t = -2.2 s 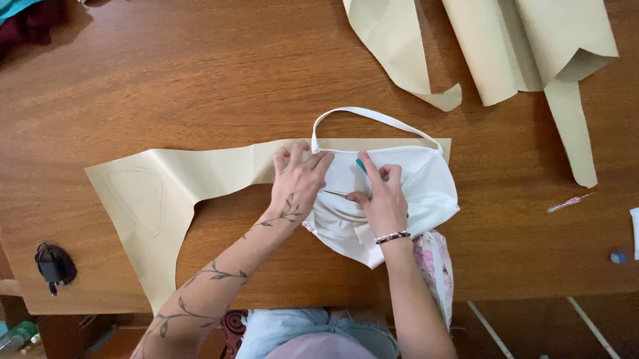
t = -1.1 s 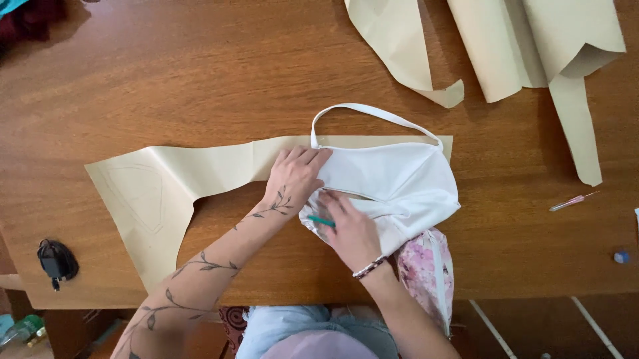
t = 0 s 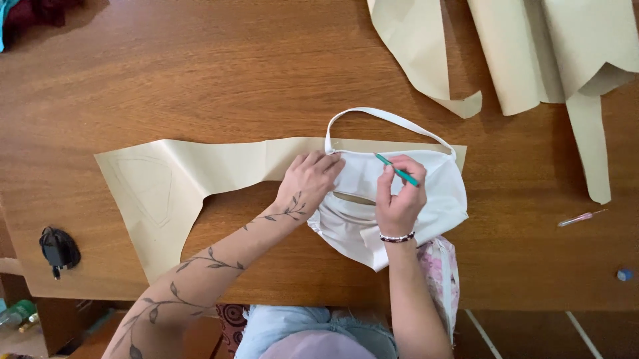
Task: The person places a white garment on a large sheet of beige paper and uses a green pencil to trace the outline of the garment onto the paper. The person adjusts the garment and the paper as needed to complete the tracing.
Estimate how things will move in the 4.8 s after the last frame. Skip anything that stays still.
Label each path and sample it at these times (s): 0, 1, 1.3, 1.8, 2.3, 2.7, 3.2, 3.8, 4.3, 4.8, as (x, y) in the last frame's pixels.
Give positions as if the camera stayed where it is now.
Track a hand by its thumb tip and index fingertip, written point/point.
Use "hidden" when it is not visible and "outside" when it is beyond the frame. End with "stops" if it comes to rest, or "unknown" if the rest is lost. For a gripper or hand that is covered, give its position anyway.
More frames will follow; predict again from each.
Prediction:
green pencil: (396, 170) (380, 168) (368, 167) (355, 166) (349, 166) (373, 182) (450, 246) (523, 259) (524, 191) (498, 176)
left hand: (332, 184)/(342, 163) (331, 178)/(342, 164) (332, 178)/(341, 165) (334, 175)/(339, 167) (332, 171)/(335, 169) (333, 182)/(341, 166) (333, 175)/(340, 164) (336, 184)/(344, 167) (443, 189)/(454, 177) (445, 184)/(459, 169)
right hand: (392, 164)/(396, 166) (379, 162)/(376, 164) (366, 161)/(364, 164) (351, 160)/(350, 163) (344, 159)/(343, 163) (367, 176)/(367, 182) (440, 239)/(450, 240) (515, 250)/(530, 257) (518, 183)/(528, 190) (483, 166)/(489, 171)

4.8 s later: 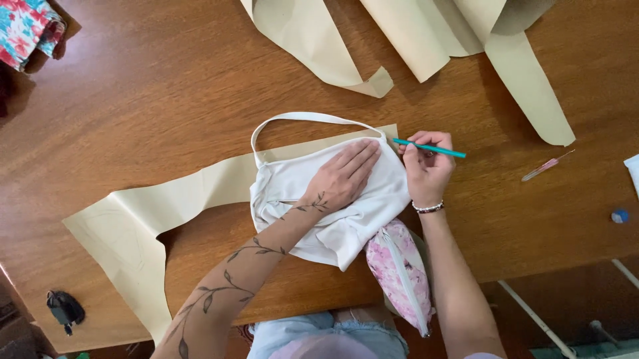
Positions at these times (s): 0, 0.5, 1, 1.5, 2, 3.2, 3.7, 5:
white strappy garment: (330, 197) (331, 197) (331, 197) (330, 198) (328, 199) (329, 199) (316, 197) (311, 196)
green pencil: (428, 148) (422, 150) (421, 152) (420, 152) (463, 181) (429, 179) (403, 172) (383, 167)
left hand: (373, 171)/(382, 151) (373, 172)/(384, 150) (371, 173)/(383, 151) (371, 173)/(382, 151) (336, 164)/(352, 151) (357, 182)/(362, 173) (376, 233)/(355, 188) (323, 170)/(321, 160)
right hand: (411, 141)/(419, 145) (404, 144)/(410, 147) (405, 145)/(409, 149) (404, 145)/(409, 149) (444, 167)/(456, 173) (399, 195)/(422, 198) (368, 190)/(390, 194) (381, 165)/(385, 179)

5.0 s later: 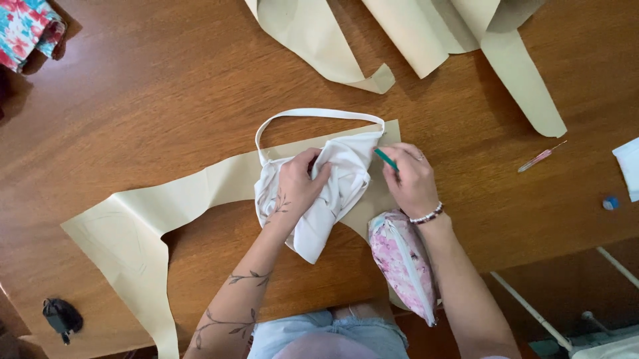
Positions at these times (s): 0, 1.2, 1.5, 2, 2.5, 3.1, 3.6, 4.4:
green pencil: (387, 160) (378, 141) (371, 140) (366, 132) (369, 135) (370, 140) (422, 151) (410, 153)
left hand: (328, 165)/(325, 155) (317, 156)/(321, 149) (317, 156)/(319, 151) (383, 183)/(379, 162) (321, 177)/(322, 180) (361, 178)/(355, 162) (363, 170)/(364, 159) (364, 168)/(376, 144)
right hand: (385, 157)/(390, 171) (365, 159)/(386, 160) (358, 157)/(382, 158) (371, 161)/(380, 149) (356, 159)/(382, 154) (359, 160)/(380, 157) (404, 149)/(412, 163) (395, 152)/(405, 169)

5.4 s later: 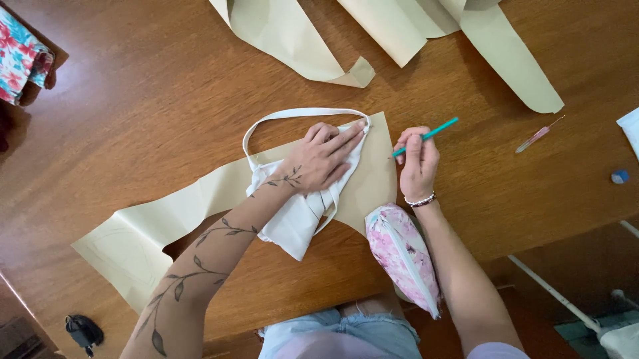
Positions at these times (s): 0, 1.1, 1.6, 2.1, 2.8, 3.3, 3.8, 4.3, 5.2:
white strappy garment: (305, 185) (304, 188) (304, 187) (303, 188) (302, 189) (301, 191) (304, 188) (304, 187) (318, 191)
green pencil: (424, 138) (403, 149) (405, 149) (423, 162) (360, 174) (330, 147) (393, 174) (385, 158) (401, 162)
left hand: (351, 165)/(364, 133) (350, 165)/(365, 135) (350, 165)/(365, 134) (317, 153)/(311, 123) (309, 170)/(298, 156) (309, 173)/(309, 162) (304, 168)/(304, 159) (339, 189)/(340, 176) (340, 180)/(346, 162)
right hand: (418, 136)/(400, 144) (389, 143)/(392, 144) (391, 143)/(393, 144) (410, 150)/(399, 154) (353, 172)/(348, 153) (321, 155)/(330, 136) (378, 180)/(384, 179) (365, 159)/(372, 160) (379, 172)/(389, 170)

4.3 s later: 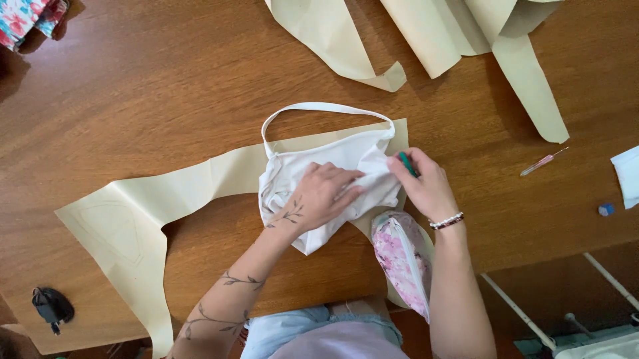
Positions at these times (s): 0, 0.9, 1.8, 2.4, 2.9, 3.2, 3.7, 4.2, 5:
green pencil: (407, 165) (419, 170) (422, 170) (410, 161) (390, 153) (379, 153) (373, 144) (395, 174) (317, 186)
left hand: (363, 189)/(363, 176) (359, 180)/(368, 163) (365, 190)/(380, 155) (362, 187)/(379, 157) (358, 173)/(368, 163) (349, 139)/(360, 130) (352, 209)/(359, 195) (329, 196)/(333, 180) (295, 176)/(313, 150)
right hand: (389, 162)/(393, 164) (396, 177)/(405, 177) (411, 176)/(412, 178) (398, 162)/(396, 176) (378, 154)/(380, 170) (366, 153)/(363, 158) (362, 149)/(361, 142) (370, 187)/(383, 174) (308, 207)/(318, 171)

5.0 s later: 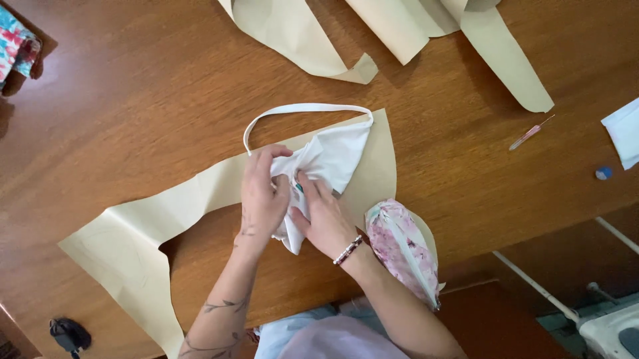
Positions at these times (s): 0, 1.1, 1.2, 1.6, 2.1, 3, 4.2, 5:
green pencil: (300, 187) (356, 218) (357, 216) (378, 194) (333, 205) (395, 195) (394, 133) (407, 154)
pink floral zip pouch: (402, 248) (416, 249) (418, 250) (432, 247) (426, 247) (439, 246) stops
left hand: (275, 180)/(289, 153) (338, 164)/(346, 165) (339, 166)/(343, 170) (338, 165)/(339, 170) (342, 173)/(340, 171) (348, 186)/(348, 165) (344, 186)/(362, 163) (347, 185)/(361, 150)
right hand: (293, 209)/(300, 173) (348, 214)/(342, 211) (350, 212)/(343, 209) (371, 190)/(368, 192) (328, 213)/(340, 183) (408, 190)/(393, 192) (365, 134)/(378, 131) (395, 143)/(400, 146)

